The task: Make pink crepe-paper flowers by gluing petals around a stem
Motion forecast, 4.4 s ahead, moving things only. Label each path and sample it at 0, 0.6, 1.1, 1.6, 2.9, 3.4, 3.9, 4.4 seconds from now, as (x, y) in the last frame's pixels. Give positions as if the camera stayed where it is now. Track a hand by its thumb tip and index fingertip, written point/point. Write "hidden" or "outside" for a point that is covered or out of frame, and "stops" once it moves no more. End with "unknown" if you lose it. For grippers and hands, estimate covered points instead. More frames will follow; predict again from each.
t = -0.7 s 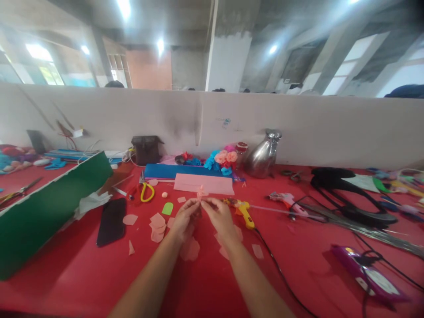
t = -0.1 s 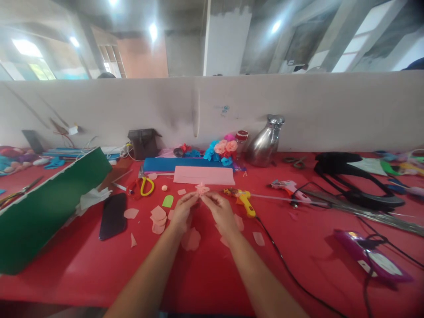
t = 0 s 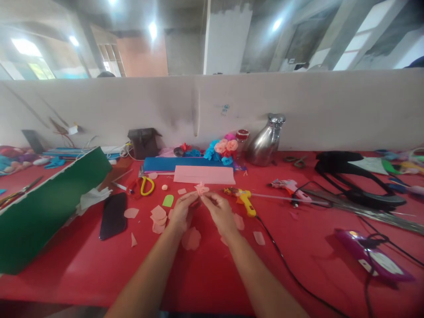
right hand: (202, 196)/(200, 195) (202, 197)/(198, 197) (206, 197)/(203, 196) (209, 194)/(205, 197) (213, 192)/(208, 197) (211, 194)/(207, 195) (208, 198)/(205, 197) (208, 200)/(205, 201)

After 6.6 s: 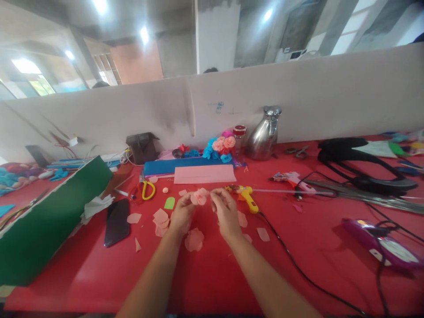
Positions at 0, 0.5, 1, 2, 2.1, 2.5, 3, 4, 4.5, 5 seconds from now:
pink crepe-paper flower: (200, 196) (196, 190) (191, 185) (195, 188) (195, 189) (193, 188) (194, 189) (195, 189) (195, 188) (175, 182)
yellow hot glue gun: (246, 194) (246, 194) (239, 192) (236, 184) (234, 185) (218, 197) (214, 197) (214, 198) (214, 197) (247, 190)
left hand: (202, 202)/(200, 196) (198, 195)/(196, 196) (191, 192)/(190, 193) (196, 195)/(194, 197) (197, 196)/(195, 198) (195, 195)/(194, 198) (196, 195)/(194, 197) (196, 194)/(195, 197) (195, 195)/(194, 196) (180, 189)/(179, 190)
right hand: (211, 193)/(210, 197) (212, 192)/(212, 198) (242, 192)/(244, 194) (231, 197)/(233, 192) (227, 197)/(230, 196) (217, 204)/(216, 202) (216, 204)/(216, 207) (217, 203)/(217, 206) (219, 204)/(219, 208) (246, 193)/(248, 198)

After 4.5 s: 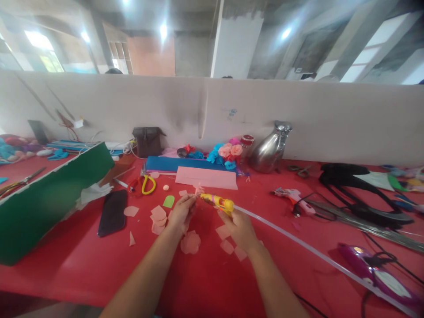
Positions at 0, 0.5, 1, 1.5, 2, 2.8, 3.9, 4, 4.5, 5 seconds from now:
pink crepe-paper flower: (199, 190) (180, 181) (190, 186) (200, 191) (178, 180) (209, 194) (214, 196) (214, 196) (205, 197) (213, 197)
yellow hot glue gun: (222, 203) (252, 200) (254, 206) stops
pink crepe-paper petal: (238, 229) (238, 229) (238, 229) (238, 229) (238, 229) (211, 202) (216, 202) (216, 202) hidden hidden
left hand: (198, 197)/(196, 198) (184, 188)/(182, 190) unknown
right hand: (221, 210)/(220, 214) (247, 203)/(248, 208) (240, 215)/(237, 217) (246, 229)/(237, 228) (240, 228)/(240, 232) (215, 203)/(213, 203) (218, 203)/(215, 202) (218, 203)/(216, 202) (223, 207)/(220, 206) (211, 206)/(208, 204)

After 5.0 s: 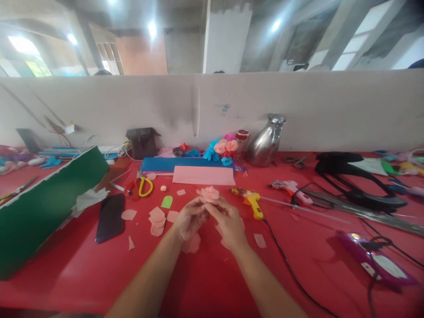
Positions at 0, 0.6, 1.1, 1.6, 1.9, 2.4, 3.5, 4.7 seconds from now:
left hand: (207, 207)/(206, 202) (205, 200)/(206, 199) (204, 201)/(205, 200) (203, 200)/(204, 199) (205, 200)/(205, 198) (203, 199)/(204, 197) (204, 201)/(207, 201) (203, 202)/(205, 201)

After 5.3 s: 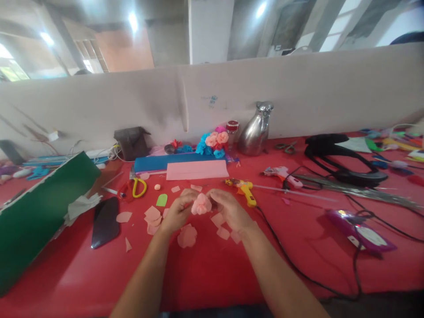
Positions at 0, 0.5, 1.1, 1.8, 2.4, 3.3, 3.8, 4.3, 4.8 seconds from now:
pink crepe-paper flower: (201, 204) (203, 207) (201, 209) (201, 204) (192, 188) (196, 188) (190, 186) (184, 184) (185, 185)
yellow hot glue gun: (245, 188) (245, 188) (245, 188) (245, 188) (245, 188) (245, 188) (244, 187) (239, 181) (221, 191)
left hand: (200, 204)/(205, 207) (201, 207)/(202, 203) (201, 209)/(201, 208) (201, 207)/(200, 205) (196, 195)/(195, 194) (198, 194)/(195, 198) (191, 191)/(190, 191) (186, 189)/(184, 191) (186, 190)/(184, 193)
right hand: (211, 192)/(209, 203) (209, 197)/(209, 203) (212, 194)/(210, 201) (214, 191)/(211, 197) (200, 198)/(200, 196) (229, 184)/(228, 184) (244, 193)/(246, 193) (231, 189)/(231, 188) (212, 199)/(213, 199)

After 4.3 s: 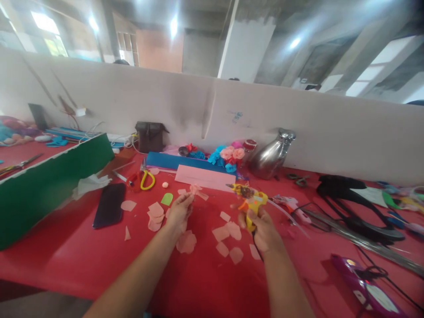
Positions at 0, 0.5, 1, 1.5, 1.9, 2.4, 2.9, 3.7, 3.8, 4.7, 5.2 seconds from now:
pink crepe-paper flower: (195, 190) (195, 190) (197, 191) (198, 192) (198, 192) (198, 192) (199, 192) (205, 191) stops
yellow hot glue gun: (254, 201) (231, 206) (225, 207) (227, 207) (227, 206) (228, 206) (229, 206) (245, 212) stops
left hand: (196, 194)/(192, 196) (196, 195)/(192, 198) (199, 197)/(195, 199) (199, 198)/(195, 199) (199, 198)/(196, 198) (200, 199)/(196, 199) (200, 198)/(196, 199) (204, 198)/(202, 199) stops
right hand: (243, 208)/(241, 206) (220, 212)/(220, 212) (217, 212)/(216, 209) (218, 211)/(217, 210) (218, 210)/(219, 214) (218, 210)/(219, 213) (220, 209)/(220, 212) (212, 197)/(207, 198) (207, 194)/(203, 195) (210, 197)/(206, 197) (209, 198)/(205, 197)

